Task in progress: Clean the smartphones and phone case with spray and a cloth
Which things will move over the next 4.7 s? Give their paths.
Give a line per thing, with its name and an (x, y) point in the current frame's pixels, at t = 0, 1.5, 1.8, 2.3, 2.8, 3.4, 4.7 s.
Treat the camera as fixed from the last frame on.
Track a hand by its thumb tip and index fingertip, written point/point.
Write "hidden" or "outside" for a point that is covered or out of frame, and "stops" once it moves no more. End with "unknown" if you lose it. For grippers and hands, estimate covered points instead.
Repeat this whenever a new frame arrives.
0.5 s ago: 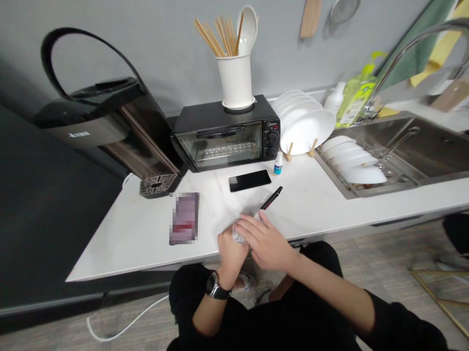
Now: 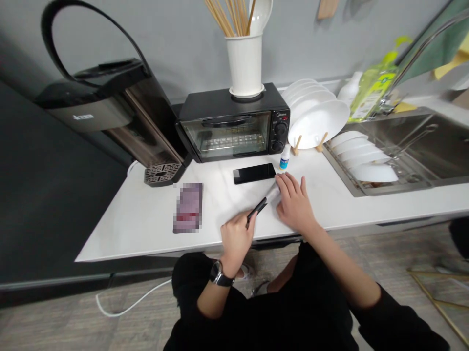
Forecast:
light gray cleaning cloth: (274, 192) (266, 195) (269, 191) (257, 212) (252, 214) (254, 211) (268, 199)
right hand: (275, 215)/(266, 187) (269, 214)/(258, 193) (269, 214)/(258, 194) (264, 225)/(252, 200) (268, 225)/(250, 200) (270, 224)/(255, 197) (263, 212)/(256, 202)

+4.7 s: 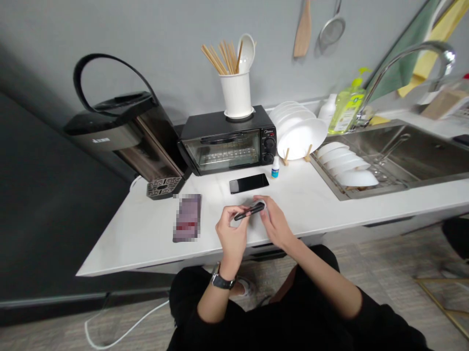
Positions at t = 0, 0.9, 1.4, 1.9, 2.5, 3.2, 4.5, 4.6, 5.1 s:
dark smartphone with oval camera bump: (250, 211) (256, 206) (259, 201) (261, 200) (263, 200) hidden hidden hidden hidden
light gray cleaning cloth: (261, 203) (259, 198) (260, 190) (244, 217) (253, 198) (246, 206) (258, 212) (260, 200) (258, 202)
left hand: (247, 213)/(245, 212) (254, 210)/(260, 214) (255, 208)/(260, 211) (256, 209)/(259, 207) (256, 207)/(261, 204) (257, 206)/(259, 213) (263, 210)/(265, 216) (264, 209)/(267, 216) (260, 208)/(264, 215)
right hand: (256, 215)/(250, 207) (253, 212)/(239, 200) (257, 196)/(247, 190) (244, 222)/(234, 200) (257, 176)/(251, 179) (241, 186)/(246, 195) (255, 207)/(257, 206) (261, 192)/(261, 197) (257, 189)/(261, 198)

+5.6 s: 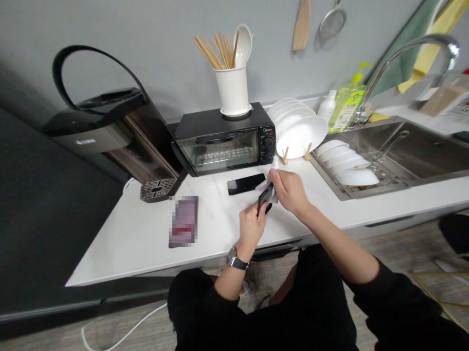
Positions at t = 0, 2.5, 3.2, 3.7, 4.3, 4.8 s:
light gray cleaning cloth: (269, 189) (275, 184) (268, 189) (280, 188) (272, 188) (263, 195)
right hand: (266, 182)/(265, 195) (249, 201)/(253, 205) (246, 203)/(255, 202) (242, 220)/(250, 210) (247, 207)/(257, 202) (260, 188)/(257, 192)

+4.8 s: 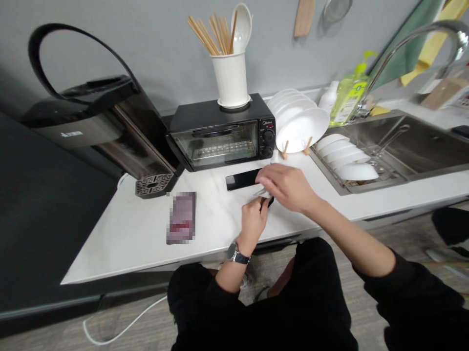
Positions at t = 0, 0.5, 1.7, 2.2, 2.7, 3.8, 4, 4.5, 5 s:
dark smartphone with oval camera bump: (268, 198) hidden (270, 205) (267, 209) (274, 201) (271, 202) (272, 202) (266, 200) (266, 204)
light gray cleaning cloth: (264, 189) (259, 209) (261, 221) (277, 199) (263, 235) (268, 216) (253, 227) (259, 213) (259, 213)
left hand: (264, 201)/(267, 208) (269, 202)/(263, 195) (258, 219)/(265, 219) (261, 215)/(266, 209) (257, 216)/(264, 220) stops
right hand: (261, 182)/(256, 186) (246, 200)/(255, 199) (255, 205)/(249, 200) (267, 189)/(260, 190) (252, 210)/(247, 204) (254, 209)/(254, 199) (245, 220)/(244, 206) (255, 200)/(251, 198) (258, 197)/(252, 199)

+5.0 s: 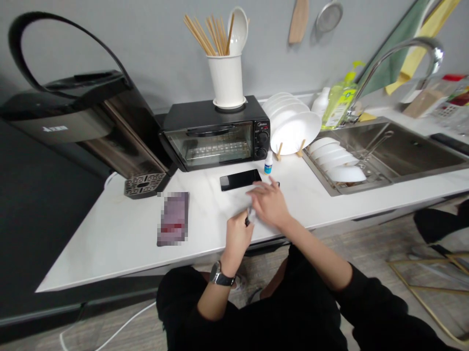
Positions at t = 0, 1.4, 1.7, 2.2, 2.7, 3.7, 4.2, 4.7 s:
dark smartphone with oval camera bump: (260, 204) (266, 206) (265, 204) (262, 208) (262, 208) (262, 206) (256, 213) (264, 210)
light gray cleaning cloth: (254, 213) (253, 210) (251, 215) (266, 196) (267, 192) (312, 181) (266, 199) (258, 210)
left hand: (253, 217)/(257, 218) (256, 228)/(243, 199) (256, 227)/(243, 200) (256, 226)/(246, 200) (258, 225)/(247, 202) (243, 208)/(244, 206) (254, 230)/(239, 196) (252, 227)/(238, 196)
right hand: (252, 197)/(247, 198) (258, 235)/(254, 214) (256, 237)/(253, 210) (256, 230)/(259, 213) (261, 218)/(260, 203) (323, 183)/(318, 184) (257, 225)/(252, 204) (249, 247)/(247, 213)

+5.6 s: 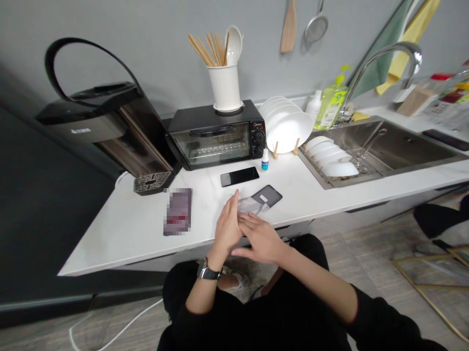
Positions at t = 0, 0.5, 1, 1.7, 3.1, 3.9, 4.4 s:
dark smartphone with oval camera bump: (260, 203) (257, 204) (262, 204) (257, 204) (255, 209) (247, 202) (258, 197)
light gray cleaning cloth: (251, 207) (279, 188) (255, 206) (277, 193) (261, 197) (252, 201) (248, 198)
left hand: (248, 217)/(239, 190) (253, 219)/(238, 190) (250, 219)/(240, 192) (253, 219)/(240, 191) (253, 220)/(238, 191) (251, 211)/(230, 187) (262, 204)/(257, 188)
right hand: (242, 236)/(241, 211) (251, 216)/(254, 198) (246, 228)/(245, 210) (255, 219)/(255, 199) (253, 220)/(248, 203) (262, 206)/(254, 204) (261, 197)/(243, 196)

